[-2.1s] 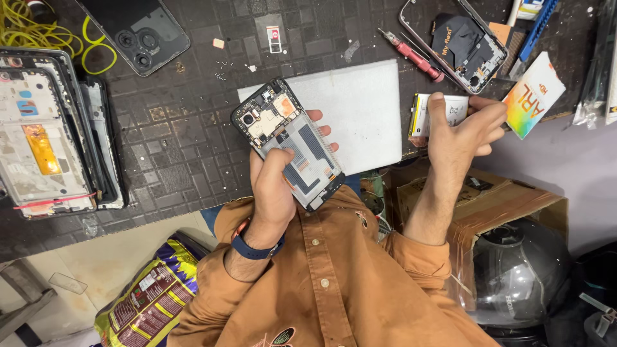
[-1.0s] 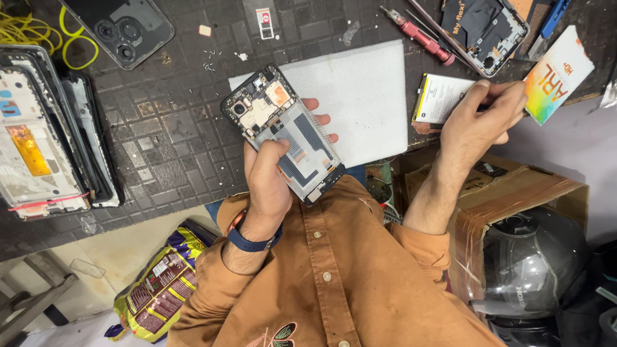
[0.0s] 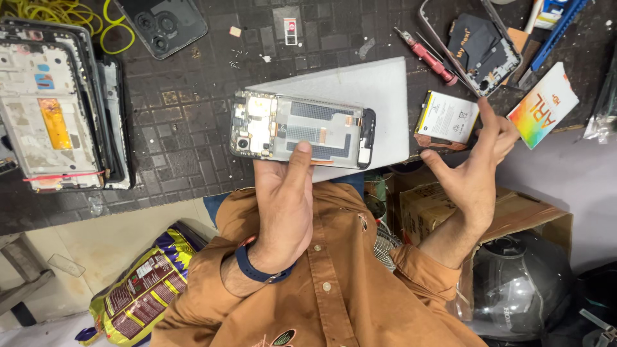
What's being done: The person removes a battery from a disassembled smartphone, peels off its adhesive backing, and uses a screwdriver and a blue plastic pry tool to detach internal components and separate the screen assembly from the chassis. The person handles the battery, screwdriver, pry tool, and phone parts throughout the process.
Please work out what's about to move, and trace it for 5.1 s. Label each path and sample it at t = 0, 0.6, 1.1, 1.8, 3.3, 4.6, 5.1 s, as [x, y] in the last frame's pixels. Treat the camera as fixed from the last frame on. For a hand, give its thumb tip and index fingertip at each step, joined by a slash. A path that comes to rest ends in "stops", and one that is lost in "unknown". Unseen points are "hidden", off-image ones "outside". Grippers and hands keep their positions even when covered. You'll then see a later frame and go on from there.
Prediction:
opened smartphone chassis: [303, 130] [308, 116] [291, 109] stops
white phone battery with yellow edges: [447, 118] [448, 115] [443, 118] [451, 137] [321, 187] [316, 190] [333, 198]
left hand: [301, 147]/[290, 118] [311, 186]/[283, 141] [314, 192]/[307, 174] [299, 189]/[296, 184] [325, 191]/[322, 176] [284, 171]/[307, 185] [318, 193]/[321, 203]
right hand: [420, 155]/[481, 105] [430, 148]/[465, 111] [431, 150]/[464, 107] [430, 148]/[482, 135] [345, 192]/[342, 191] [352, 197]/[342, 189] [360, 176]/[363, 197]

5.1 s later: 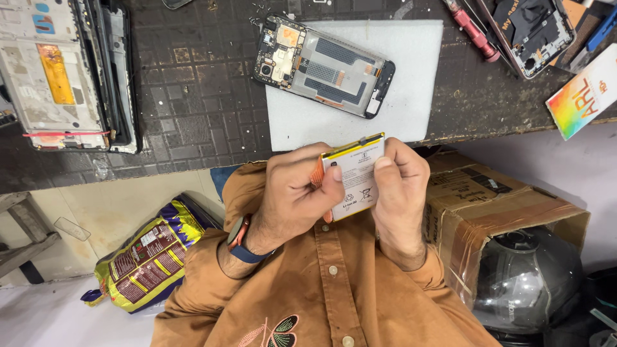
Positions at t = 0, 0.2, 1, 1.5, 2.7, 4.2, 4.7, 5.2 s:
white phone battery with yellow edges: [353, 177] [351, 180] [356, 188] [355, 186] [368, 181] [353, 165] [344, 165] [342, 168]
left hand: [337, 171]/[338, 182] [339, 169]/[342, 163] [346, 181]/[344, 176] [343, 178]/[340, 175] [350, 177]/[354, 176] [328, 190]/[348, 193] [313, 187]/[347, 178] [314, 190]/[341, 182]
right hand: [383, 156]/[383, 179] [379, 169]/[371, 175] [382, 181]/[378, 186] [381, 181]/[376, 181] [394, 155]/[390, 157] [359, 183]/[392, 147] [343, 196]/[383, 149] [336, 192]/[378, 153]

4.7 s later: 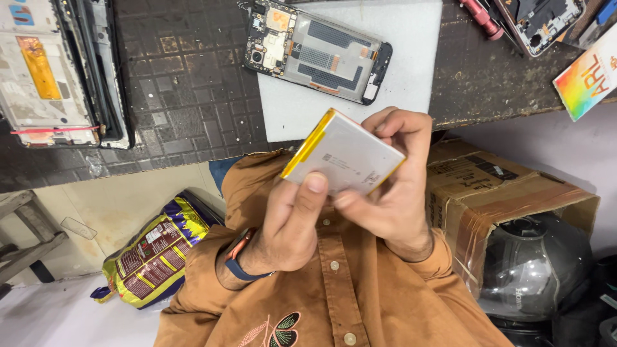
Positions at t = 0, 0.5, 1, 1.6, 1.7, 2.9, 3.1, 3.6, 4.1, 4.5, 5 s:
white phone battery with yellow edges: [343, 156] [342, 160] [344, 148] [342, 139] [345, 146] [333, 90] [297, 111] [262, 113] [278, 120] [294, 110] [306, 105]
red precision screwdriver: [480, 14] [480, 14] [480, 14] [480, 14] [480, 14] [480, 14] [480, 14] [480, 14] [480, 14] outside [451, 244]
left hand: [311, 180]/[347, 170] [313, 183]/[341, 174] [331, 172]/[341, 173] [339, 186]/[341, 180] [341, 179]/[344, 178] [321, 136]/[340, 109] [303, 119]/[314, 106] [282, 120]/[288, 84] [193, 121]/[298, 76] [205, 104]/[324, 74] [223, 96]/[346, 43]
right hand: [343, 188]/[384, 139] [335, 185]/[379, 144] [367, 165]/[378, 144] [368, 164]/[379, 149] [371, 163]/[380, 149] [359, 108]/[367, 88] [347, 138]/[343, 111] [486, 25]/outside [517, 22]/[536, 4] [474, 1]/outside [417, 221]/[449, 198]

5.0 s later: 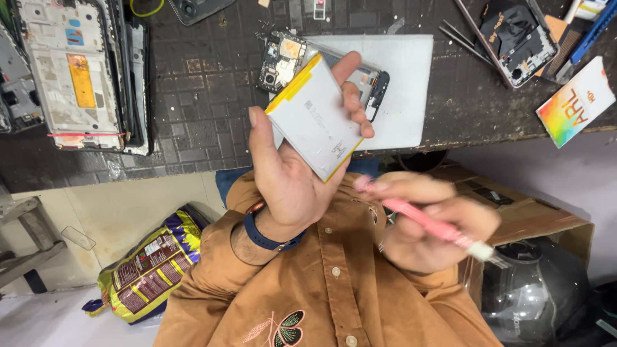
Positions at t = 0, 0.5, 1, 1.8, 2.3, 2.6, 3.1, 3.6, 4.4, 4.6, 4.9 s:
white phone battery with yellow edges: [314, 118] [341, 125] [345, 126] [339, 131] [357, 141] [358, 139] [351, 140] [336, 160] [330, 154] [331, 152] [351, 152]
red precision screwdriver: [431, 225] [399, 218] [397, 227] [394, 200] [447, 164] [445, 169] [384, 201] [419, 179] [405, 186] [380, 177] [406, 174]
left hand: [247, 107]/[349, 69] [288, 114]/[380, 89] [289, 105]/[390, 93] [286, 115]/[379, 108] [301, 140]/[392, 110] [300, 141]/[392, 112] [297, 129]/[383, 109] [283, 122]/[331, 111] [288, 150]/[334, 79] [289, 160]/[323, 86] [315, 161]/[342, 103]
right hand: [407, 216]/[435, 198] [347, 186]/[368, 184] [348, 192]/[364, 188] [359, 168]/[378, 163] [398, 144]/[428, 140] [393, 145]/[422, 140] [344, 170]/[360, 165] [385, 193]/[402, 171] [348, 216]/[396, 169] [351, 199]/[352, 163] [385, 175]/[372, 155]

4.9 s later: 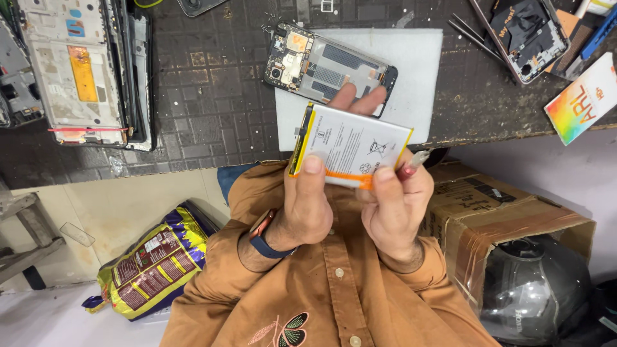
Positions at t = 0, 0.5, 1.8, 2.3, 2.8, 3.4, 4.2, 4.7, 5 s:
white phone battery with yellow edges: [351, 147] [351, 135] [389, 122] outside outside stops
red precision screwdriver: [409, 169] [404, 151] [432, 147] outside outside [498, 14] [496, 68] [501, 69] [495, 64]
left hand: [313, 157]/[341, 94] [320, 146]/[335, 93] [295, 140]/[343, 151] [304, 150]/[326, 162] [297, 126]/[311, 135] [294, 125]/[308, 134] [296, 127]/[306, 137] [298, 127]/[307, 137] [300, 135]/[304, 140]
right hand: [386, 170]/[373, 149] [369, 160]/[364, 148] [417, 145]/[388, 158] [441, 4]/[426, 39] outside/[456, 5] [489, 29]/[489, 23] [491, 91]/[497, 73] [408, 98]/[426, 81] [487, 93]/[507, 79]

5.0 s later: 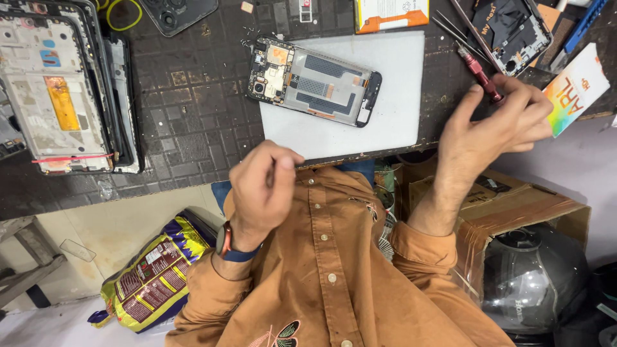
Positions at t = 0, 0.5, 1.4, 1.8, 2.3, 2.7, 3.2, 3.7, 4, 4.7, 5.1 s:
opened smartphone chassis: [314, 82] [314, 82] [321, 85] [333, 104] [331, 103] [330, 100] stops
red precision screwdriver: [479, 73] [470, 82] [385, 86] [397, 94] [436, 94] [443, 109] [434, 107] [435, 104] [437, 106] [418, 106] [420, 101]
left hand: [289, 152]/[293, 156] [331, 159]/[310, 120] [332, 158]/[297, 118] [332, 158]/[289, 101] [332, 159]/[297, 108] [333, 157]/[300, 114] [335, 158]/[304, 119] stops
right hand: [473, 100]/[492, 86] [480, 100]/[481, 96] [361, 131]/[380, 68] [377, 135]/[384, 74] [433, 104]/[452, 86] [443, 112]/[467, 92] [428, 105]/[480, 88] [415, 98]/[487, 86] [406, 103]/[484, 83] [395, 100]/[445, 90] [412, 95]/[452, 88]

